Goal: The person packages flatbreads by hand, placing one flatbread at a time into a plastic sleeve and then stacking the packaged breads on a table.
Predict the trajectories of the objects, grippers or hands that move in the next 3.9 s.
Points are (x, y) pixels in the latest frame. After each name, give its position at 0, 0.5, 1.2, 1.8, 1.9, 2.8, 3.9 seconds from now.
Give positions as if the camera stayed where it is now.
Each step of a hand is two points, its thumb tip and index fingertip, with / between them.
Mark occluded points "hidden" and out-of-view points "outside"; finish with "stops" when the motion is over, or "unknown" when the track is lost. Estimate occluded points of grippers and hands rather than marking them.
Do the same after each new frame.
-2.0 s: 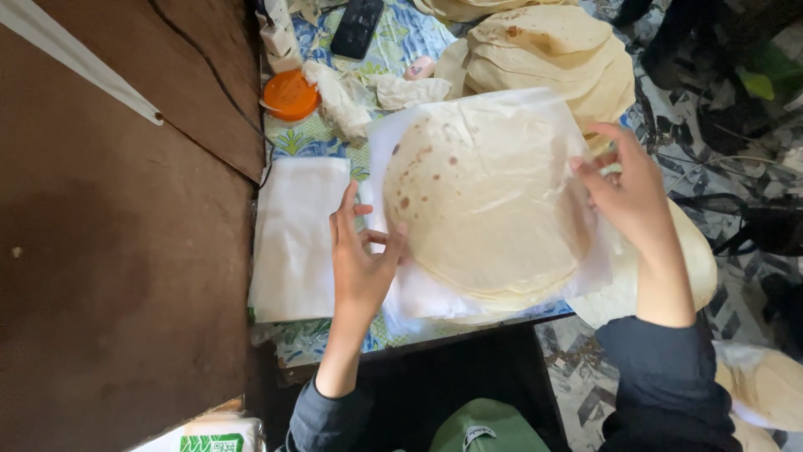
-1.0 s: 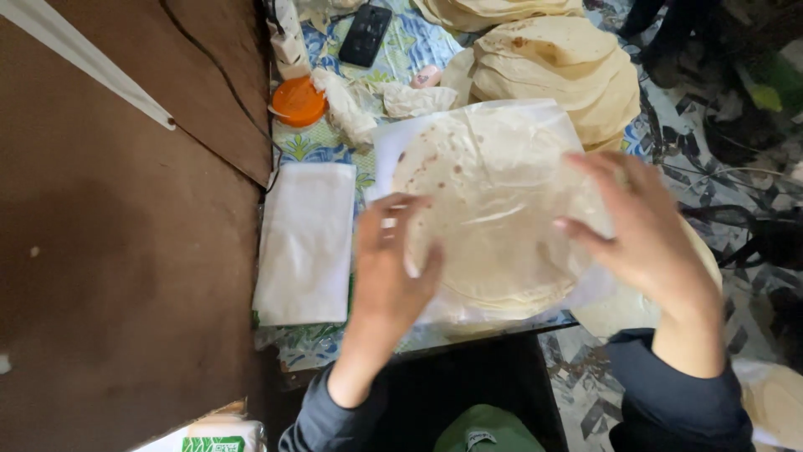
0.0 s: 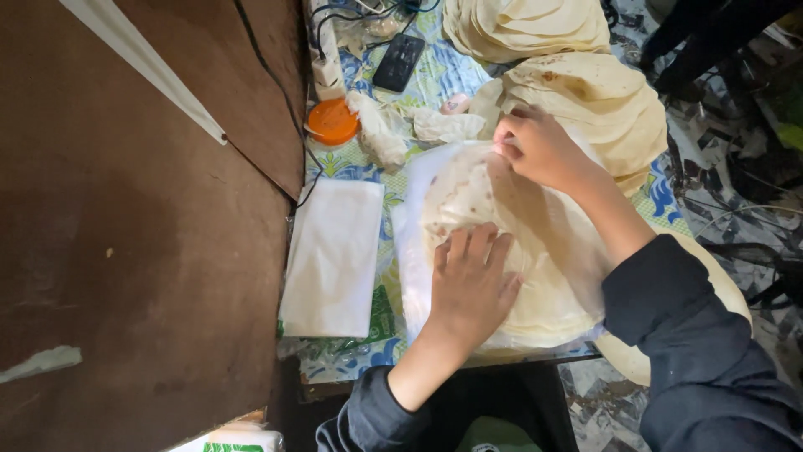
left hand: (518, 281)/(507, 238) (516, 284)/(506, 241) (488, 148)/(484, 143) (483, 147)/(469, 129) (473, 148)/(461, 119) (526, 177)/(495, 139) (506, 207)/(491, 170)
right hand: (504, 149)/(503, 142) (510, 130)/(507, 123) (514, 134)/(515, 125) (510, 120)/(522, 131) (513, 121)/(521, 127) (542, 113)/(553, 134) (564, 200)/(560, 163)

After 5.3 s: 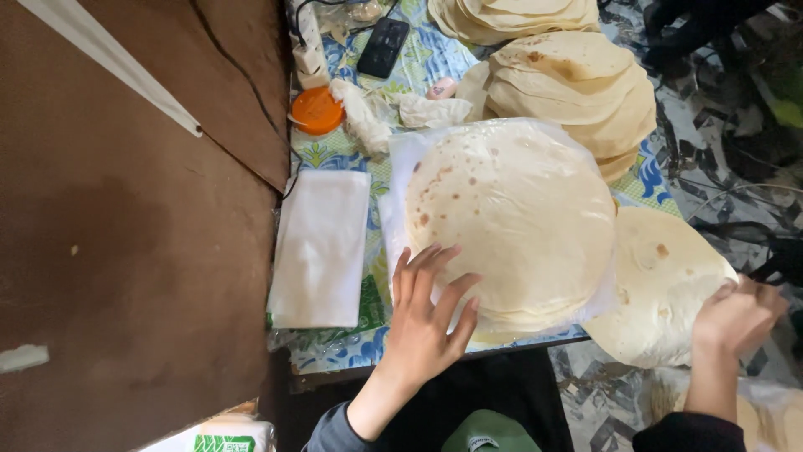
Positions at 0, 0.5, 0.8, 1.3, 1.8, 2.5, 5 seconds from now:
round flatbread with brown spots: (655, 286) (663, 286) (657, 285) (659, 283) (655, 286) (648, 286) (605, 273)
left hand: (475, 303)/(478, 275) (462, 304)/(464, 279) (467, 308)/(471, 284) (472, 319)/(477, 295) (464, 322)/(467, 298) (506, 355)/(510, 333) (471, 326)/(449, 277)
right hand: (728, 296)/(731, 293) (741, 303)/(740, 296) (734, 296)/(732, 292) (724, 295)/(734, 303) (685, 279)/(715, 271) (607, 290)/(605, 264) (786, 223)/(747, 206)

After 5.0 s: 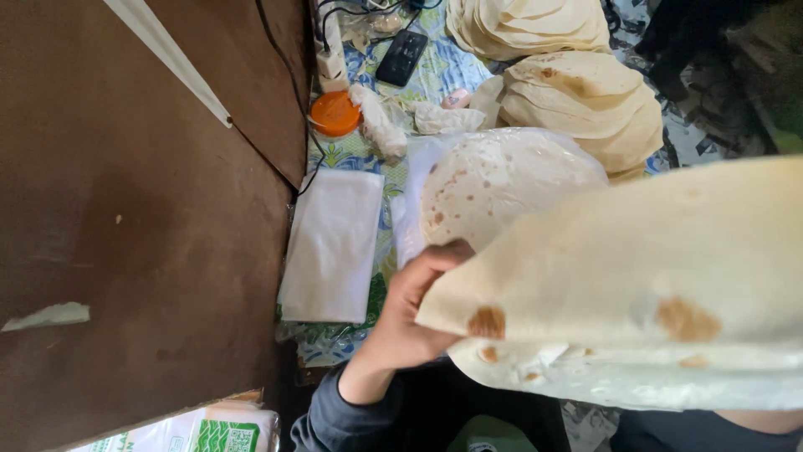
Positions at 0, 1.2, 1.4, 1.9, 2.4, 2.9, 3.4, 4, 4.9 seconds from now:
round flatbread with brown spots: (627, 282) (537, 229) (539, 229) (556, 235) (536, 232) (540, 237) (538, 232) (538, 232) (532, 228)
left hand: (491, 328)/(472, 279) (452, 196)/(447, 185) (448, 194)/(446, 177) (452, 208)/(448, 204) (439, 205)/(431, 208) (447, 206)/(431, 212) (456, 224)/(432, 211) (481, 256)/(416, 175) (495, 292)/(498, 263)
right hand: outside/(766, 228) (634, 173)/(601, 169) (636, 170)/(602, 166) (646, 207)/(625, 203) (602, 219)/(600, 196) (627, 197)/(617, 191) (601, 260)/(615, 189) (606, 184)/(617, 151) (600, 200)/(616, 156)

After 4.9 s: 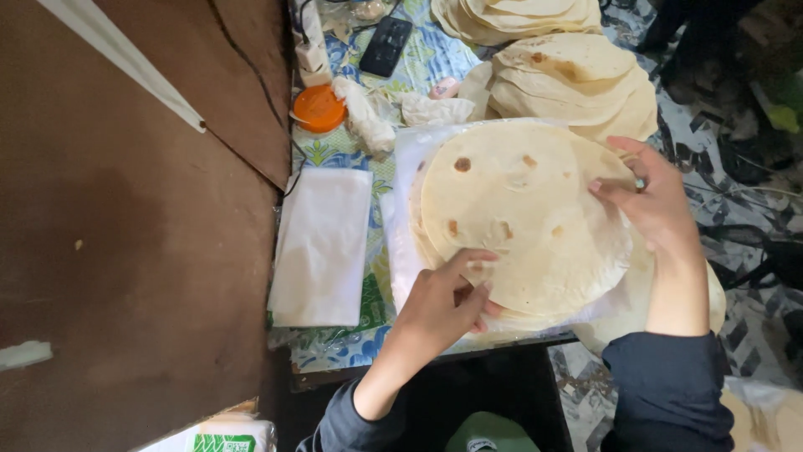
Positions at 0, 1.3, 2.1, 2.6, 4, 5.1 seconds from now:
clear plastic sleeve: hidden hidden (332, 238) (319, 242) (477, 217) (508, 219)
left hand: (490, 286)/(492, 256) (424, 226)/(418, 216) (342, 269)/(321, 257) (322, 287)/(280, 255) (317, 278)/(303, 267) (442, 277)/(421, 255)
right hand: (593, 188)/(608, 142) (479, 235)/(474, 186) (437, 285)/(424, 241) (318, 282)/(324, 248) (569, 204)/(547, 176) (614, 231)/(622, 172)

